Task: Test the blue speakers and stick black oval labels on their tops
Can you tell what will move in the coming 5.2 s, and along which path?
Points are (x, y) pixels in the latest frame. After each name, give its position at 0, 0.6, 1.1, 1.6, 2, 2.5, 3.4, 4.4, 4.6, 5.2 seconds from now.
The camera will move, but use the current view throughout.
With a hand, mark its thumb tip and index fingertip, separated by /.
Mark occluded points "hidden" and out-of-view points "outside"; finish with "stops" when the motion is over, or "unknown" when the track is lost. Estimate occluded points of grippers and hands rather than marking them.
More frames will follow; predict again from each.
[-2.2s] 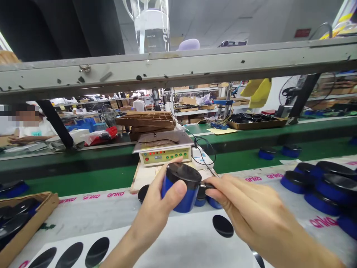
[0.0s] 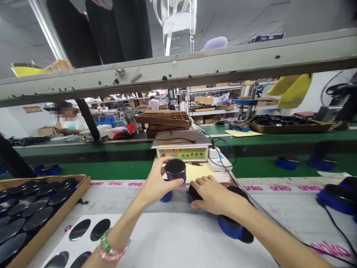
blue speaker with black top: (231, 225) (231, 225) (231, 225) (231, 225) (231, 225) (231, 225) (231, 225) (231, 225) (231, 225) (213, 218)
blue speaker with black top: (166, 196) (166, 196) (166, 196) (166, 196) (166, 196) (165, 190) (196, 180) (187, 191) (157, 189) (142, 199)
blue speaker with black top: (175, 171) (199, 179) (203, 189) (200, 187) (149, 167) (127, 195) stops
left hand: (182, 181)/(176, 161) (208, 200)/(189, 159) (219, 213)/(200, 164) (206, 201)/(197, 163) (156, 177)/(153, 162) (165, 198)/(160, 178) (208, 202)/(187, 163) (185, 200)/(186, 168) (157, 196)/(161, 176) (195, 205)/(201, 182)
right hand: (193, 200)/(191, 189) (215, 174)/(204, 159) (208, 168)/(198, 165) (200, 188)/(190, 175) (190, 196)/(188, 176) (196, 201)/(185, 185) (208, 169)/(196, 161) (187, 197)/(180, 173) (217, 175)/(211, 160) (217, 229)/(206, 214)

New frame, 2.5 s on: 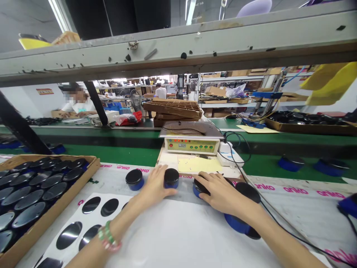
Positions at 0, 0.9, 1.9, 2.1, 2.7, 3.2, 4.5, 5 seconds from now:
blue speaker with black top: (239, 222) (239, 222) (239, 222) (239, 222) (222, 211) (205, 194) (209, 209) (209, 209)
blue speaker with black top: (171, 179) (214, 174) (200, 183) (165, 177) (148, 185) stops
blue speaker with black top: (200, 188) (206, 188) (206, 188) (206, 188) (212, 186) (199, 178) (195, 183) (193, 182)
blue speaker with black top: hidden hidden hidden hidden (278, 162) (278, 162) (278, 162) (293, 195)
black test cable: (301, 240) (301, 240) (301, 240) (301, 240) (301, 240) (301, 240) hidden outside
left hand: (172, 186)/(167, 167) (224, 198)/(204, 154) (194, 191)/(197, 160) (164, 184)/(169, 165) (201, 196)/(210, 175) (189, 183)/(194, 167) (189, 191)/(197, 173) (337, 200)/(319, 190)
right hand: (203, 193)/(192, 176) (226, 163)/(213, 154) (199, 189)/(191, 164) (233, 170)/(225, 154) (225, 222)/(213, 206) (208, 205)/(204, 203) unknown

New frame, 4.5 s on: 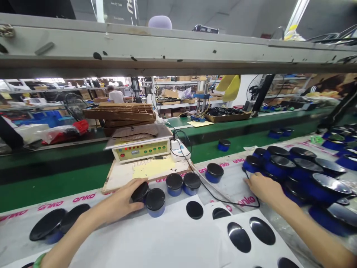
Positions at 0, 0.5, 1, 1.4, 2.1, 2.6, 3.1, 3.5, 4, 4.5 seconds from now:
blue speaker with black top: (214, 173) (219, 171) (177, 188) (154, 197) (158, 211) (130, 215) (131, 210) hidden hidden hidden
blue speaker with black top: (224, 145) (224, 145) (224, 145) (224, 145) (224, 145) (224, 145) (209, 142) (139, 193) (124, 186) (127, 172)
black test cable: hidden (248, 211) (212, 195) (184, 176) (192, 185) (201, 186) (222, 187) (181, 155) (167, 178) (189, 167)
left hand: (140, 202)/(148, 179) (232, 168)/(226, 163) (168, 170)/(179, 168) (161, 206)/(149, 169) (147, 238)/(167, 244) (129, 216)/(134, 190) (135, 214)/(137, 186) (138, 159)/(159, 161) (137, 176)/(141, 161) (136, 187)/(145, 179)

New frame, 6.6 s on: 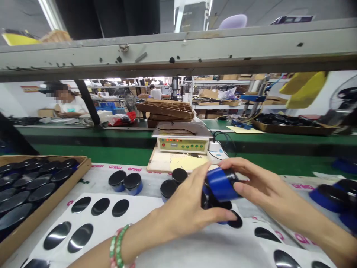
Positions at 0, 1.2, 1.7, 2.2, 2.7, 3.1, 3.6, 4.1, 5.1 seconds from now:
blue speaker with black top: hidden (211, 184) (232, 189) stops
blue speaker with black top: (195, 201) (195, 201) (193, 197) (203, 189) (212, 182) stops
blue speaker with black top: (180, 176) (180, 176) (182, 165) (185, 180) (139, 183) (154, 185) (152, 187) stops
blue speaker with black top: (222, 185) (94, 184) stops
blue speaker with black top: (169, 190) (167, 194) (169, 195) (168, 193) (167, 192) (189, 179) (197, 178) stops
left hand: (230, 216)/(214, 163) (167, 187)/(172, 180) (187, 171)/(185, 156) (193, 193)/(184, 153) (147, 189)/(144, 164) (156, 193)/(160, 177) unknown
right hand: (232, 181)/(221, 167) (204, 185)/(205, 183) (191, 206)/(188, 193) (190, 179)/(178, 163) (167, 199)/(162, 174) (185, 184)/(183, 172) (180, 217)/(174, 208) outside/(168, 254) outside

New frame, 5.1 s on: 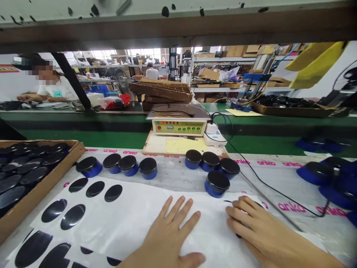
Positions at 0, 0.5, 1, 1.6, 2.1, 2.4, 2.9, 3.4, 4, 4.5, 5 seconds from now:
blue speaker with black top: (210, 162) (210, 162) (210, 162) (210, 162) (210, 162) (210, 162) (210, 162) (210, 162) (209, 157) (189, 166) (189, 166)
blue speaker with black top: (148, 168) (150, 167) (181, 233) (182, 233) (181, 233) (181, 233) (182, 230) (131, 128) (124, 135) stops
blue speaker with black top: (193, 159) (193, 159) (193, 159) (193, 159) (193, 159) (193, 159) (193, 159) (193, 159) (194, 158) (186, 153) (147, 169)
black oval label: hidden hidden (237, 225) (183, 231) (180, 230) (180, 230) (184, 228) (131, 126) (123, 132) stops
left hand: (199, 258)/(201, 213) (156, 172)/(155, 156) (190, 261)/(175, 205) (187, 252)/(172, 200) (186, 248)/(171, 200) (187, 246)/(171, 198) (180, 246)/(186, 214) (144, 132)/(142, 125) (198, 169)/(199, 148) (179, 164)/(169, 132) (143, 179)/(143, 149)

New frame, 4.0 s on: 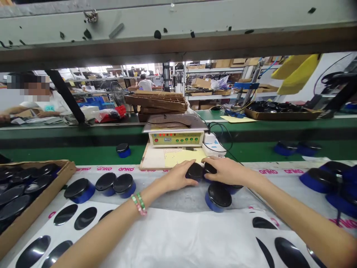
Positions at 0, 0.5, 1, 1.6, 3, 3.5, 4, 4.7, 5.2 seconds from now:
blue speaker with black top: (234, 186) (234, 186) (234, 186) (234, 186) (234, 186) (244, 192) hidden hidden hidden
blue speaker with black top: (210, 170) (190, 187) (190, 187) (190, 187) (190, 187) hidden hidden hidden hidden
blue speaker with black top: (195, 172) (186, 170) (145, 189) (146, 189) (138, 186) (179, 189) hidden hidden hidden
blue speaker with black top: (218, 197) (218, 197) (218, 197) (215, 199) (177, 191) hidden hidden hidden hidden
white sheet of black oval labels: (162, 240) (162, 240) (162, 240) (162, 240) (162, 240) (162, 240) (162, 240) (162, 240) (145, 261)
left hand: (200, 185)/(198, 161) (179, 184)/(167, 148) (141, 202)/(139, 166) (147, 204)/(147, 179) (141, 197)/(143, 172) (233, 216)/(223, 183) (227, 209)/(220, 170) (143, 213)/(136, 183) outside/(161, 267)
right hand: (206, 174)/(202, 165) (190, 173)/(179, 159) unknown

